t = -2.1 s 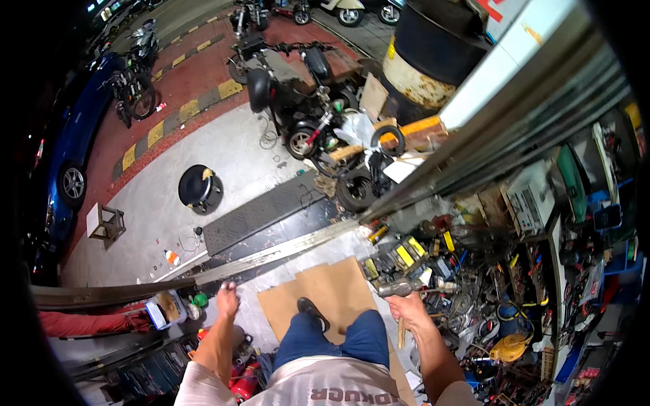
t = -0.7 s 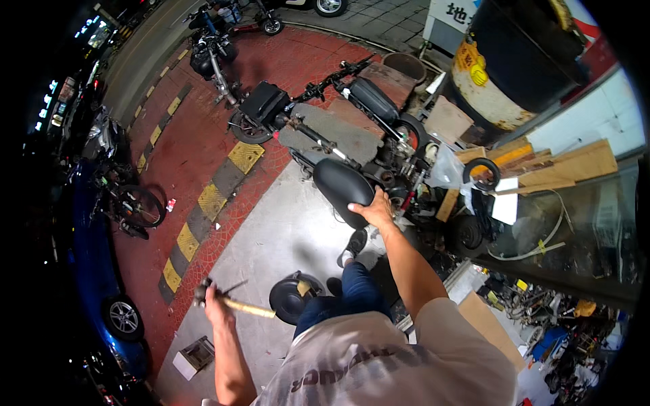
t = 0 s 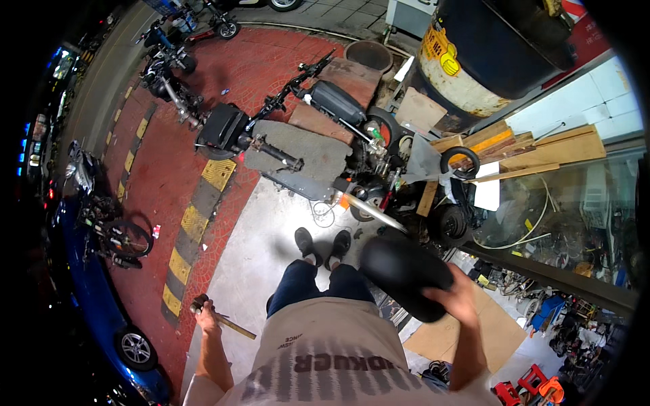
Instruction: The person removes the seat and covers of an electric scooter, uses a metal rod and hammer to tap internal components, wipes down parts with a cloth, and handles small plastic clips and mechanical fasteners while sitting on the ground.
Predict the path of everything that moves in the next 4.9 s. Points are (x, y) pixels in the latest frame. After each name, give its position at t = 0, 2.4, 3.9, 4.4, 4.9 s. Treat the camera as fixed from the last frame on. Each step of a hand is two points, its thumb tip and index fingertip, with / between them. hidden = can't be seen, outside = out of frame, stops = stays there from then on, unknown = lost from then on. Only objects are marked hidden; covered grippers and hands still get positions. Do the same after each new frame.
wooden-handled ball-peen hammer: (219, 318) (209, 230) (269, 300) (321, 269) (368, 256)
black scooter saddle with post: (404, 274) (367, 76) (364, 90) stops
left hand: (208, 302)/(205, 300) (217, 218)/(216, 214) (277, 316)/(275, 317) (302, 272)/(300, 277) (300, 253)/(299, 258)
right hand: (426, 293)/(435, 269) (395, 74)/(401, 88) (275, 303)/(290, 297) (313, 279)/(313, 284) (368, 250)/(369, 251)

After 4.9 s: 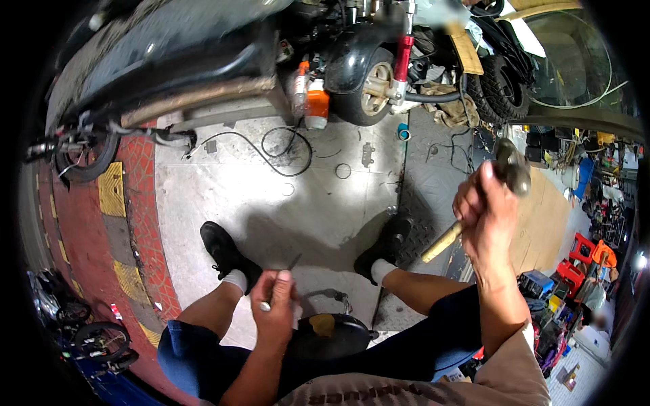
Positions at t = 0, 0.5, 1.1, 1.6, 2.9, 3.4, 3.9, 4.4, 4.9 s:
wooden-handled ball-peen hammer: (487, 198) (566, 278) (533, 278) hidden hidden hidden hidden hidden hidden
long metal punch rod: (281, 283) (360, 319) hidden hidden hidden hidden hidden hidden hidden
left hand: (286, 275)/(291, 286) (392, 315)/(389, 301) unknown
right hand: (483, 179)/(479, 181) (585, 274)/(571, 258) (549, 269)/(533, 256) (449, 218)/(449, 219) unknown

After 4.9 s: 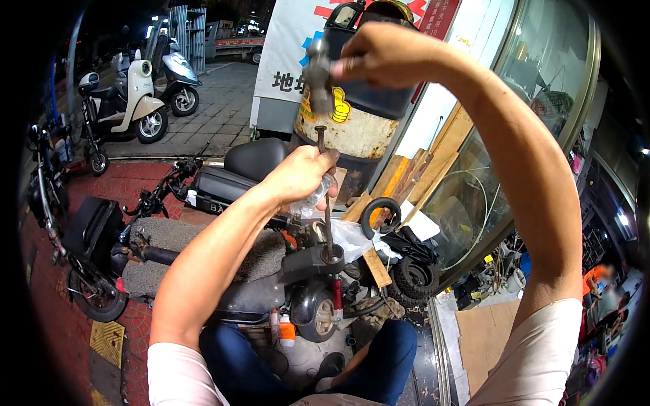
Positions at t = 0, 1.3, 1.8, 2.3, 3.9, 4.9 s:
wooden-handled ball-peen hammer: (330, 71) (354, 64) (389, 137) (414, 208) (439, 290) (342, 381)
long metal punch rod: (326, 191) (330, 220) (343, 229) (342, 238) hidden hidden
small clear plastic bag with bearing rings: (313, 198) hidden hidden hidden hidden (379, 344)
left hand: (337, 151)/(330, 175) (353, 223)/(341, 239) (364, 232)/(350, 242) (359, 234)/(346, 245) (327, 234)/(320, 242) (404, 318)/(389, 321)
right hand: (335, 65)/(351, 65) (432, 157)/(428, 129) (530, 51)/(511, 47) (404, 205)/(411, 193) (429, 262)/(426, 266) (315, 369)/(316, 366)

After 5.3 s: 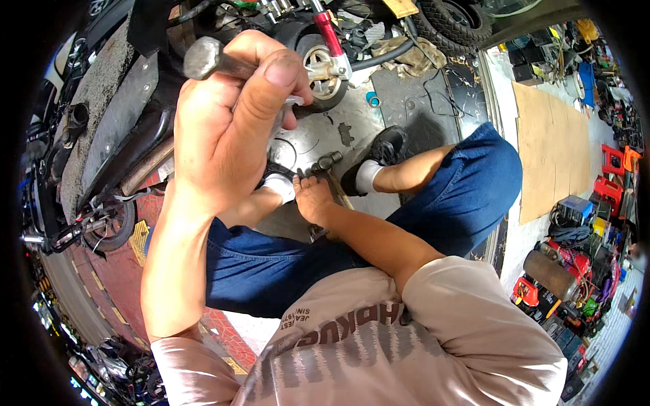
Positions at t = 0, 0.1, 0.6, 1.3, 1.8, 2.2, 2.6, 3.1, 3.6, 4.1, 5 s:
wooden-handled ball-peen hammer: (331, 178) (331, 178) (331, 178) (331, 178) (331, 178) (331, 178) (334, 187) (342, 164) (362, 158) (376, 151) (376, 111)
long metal punch rod: (244, 69) (230, 67) (222, 69) (366, 153) (305, 43) (289, 50) (281, 43) (281, 32) (281, 26) (281, 21) (270, 13)
small clear plastic bag with bearing rings: (286, 110) (266, 107) (249, 113) (309, 136) (330, 145) (327, 133) (324, 119) (328, 97) (328, 88) (329, 80) (308, 45)
left hand: (283, 64)/(289, 85) (263, 59)/(277, 80) (242, 52)/(262, 76) (363, 170)/(391, 154) (352, 107)/(358, 100) (317, 64)/(334, 78) (323, 60)/(335, 89) (310, 33)/(332, 70) (311, 21)/(328, 56) (306, 16)/(327, 50) (288, 16)/(295, 11)
right hand: (302, 195)/(299, 179) (302, 196)/(299, 177) (302, 214)/(297, 190) (364, 92)/(339, 101) (311, 50)/(300, 37) (301, 29)/(289, 28) (325, 178)/(330, 177) (336, 143)/(335, 154) (379, 125)/(362, 141) (391, 120)/(376, 134) (388, 85)/(374, 99)

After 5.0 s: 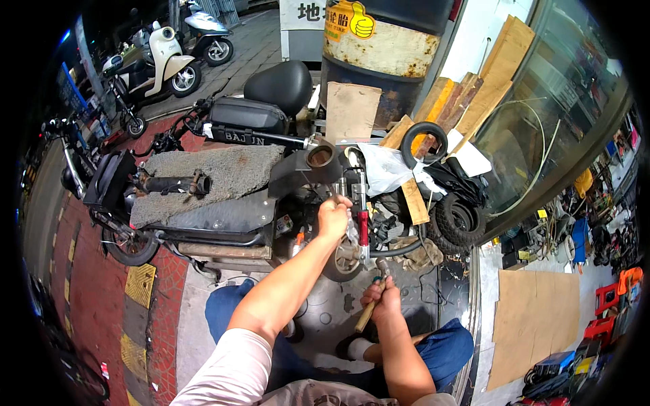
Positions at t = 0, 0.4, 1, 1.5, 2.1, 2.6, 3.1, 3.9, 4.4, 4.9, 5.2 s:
wooden-handled ball-peen hammer: (376, 292) (372, 267) (365, 279) (365, 278) (359, 283) (357, 287) (361, 287) (358, 289) (361, 296) (359, 313) (364, 321)
long metal punch rod: (334, 200) (324, 211) (321, 234) (322, 236) (320, 232) (331, 237) (330, 235) (319, 226) (332, 240) (326, 235) (337, 241)
small clear plastic bag with bearing rings: (348, 233) (342, 242) (343, 269) (338, 268) (334, 264) (337, 267) (339, 271) (335, 263) (341, 284) (334, 281) (340, 287)
left hand: (344, 207)/(350, 206) (337, 220)/(340, 218) (348, 247)/(347, 248) (342, 249)/(345, 250) (338, 247)/(341, 249) (345, 251)/(349, 253) (339, 249)/(345, 252) (338, 243)/(342, 245) (348, 265)/(352, 269) (344, 259)/(344, 262) (352, 268)/(352, 270)
right hand: (391, 276)/(378, 283) (384, 252)/(371, 261) (363, 261)/(350, 280) (367, 260)/(353, 277) (363, 265)/(354, 285) (363, 263)/(353, 283) (372, 266)/(359, 282) (356, 266)/(349, 288) (375, 273)/(361, 285) (374, 291)/(357, 306) (382, 300)/(366, 310)

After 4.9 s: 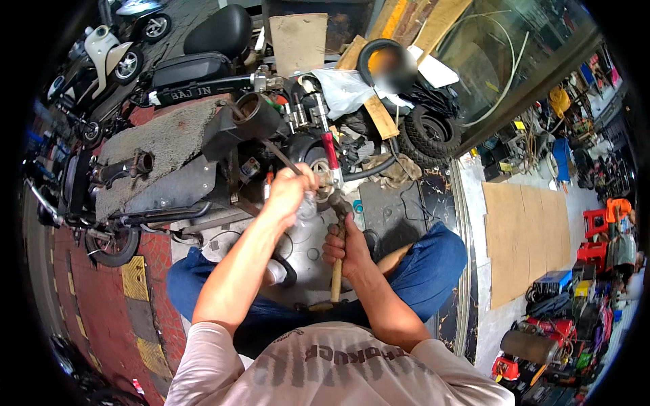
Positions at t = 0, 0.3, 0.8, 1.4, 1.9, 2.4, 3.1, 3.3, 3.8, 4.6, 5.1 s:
wooden-handled ball-peen hammer: (339, 239) (350, 246) (341, 239) (342, 251) (346, 238) (335, 214) (336, 226) (339, 228) (347, 210) (350, 215) (354, 216)
long metal punch rod: (287, 162) (300, 166) (299, 164) (300, 159) (301, 152) (287, 157) (299, 159) (302, 160) (299, 152) (306, 155) (309, 152)
small clear plastic bag with bearing rings: (306, 209) (314, 215) (314, 215) (317, 209) (319, 191) (312, 196) (317, 204) (324, 206) (330, 190) (334, 200) (338, 196)
left hand: (312, 184)/(312, 187) (322, 192)/(323, 193) (323, 194)/(323, 195) (321, 186)/(323, 190) (314, 168)/(321, 169) (311, 172)/(315, 173) (318, 179)/(322, 180) (325, 181)/(327, 182) (328, 167)/(327, 167) (337, 176)/(336, 175) (340, 173)/(338, 171)
right hand: (353, 214)/(338, 233) (365, 223)/(350, 237) (355, 218)/(341, 235) (348, 226)/(339, 245) (354, 211)/(347, 229) (343, 184)/(333, 208) (342, 201)/(332, 221) (346, 202)/(336, 221) (357, 185)/(345, 203) (363, 189)/(348, 206) (371, 188)/(355, 207)

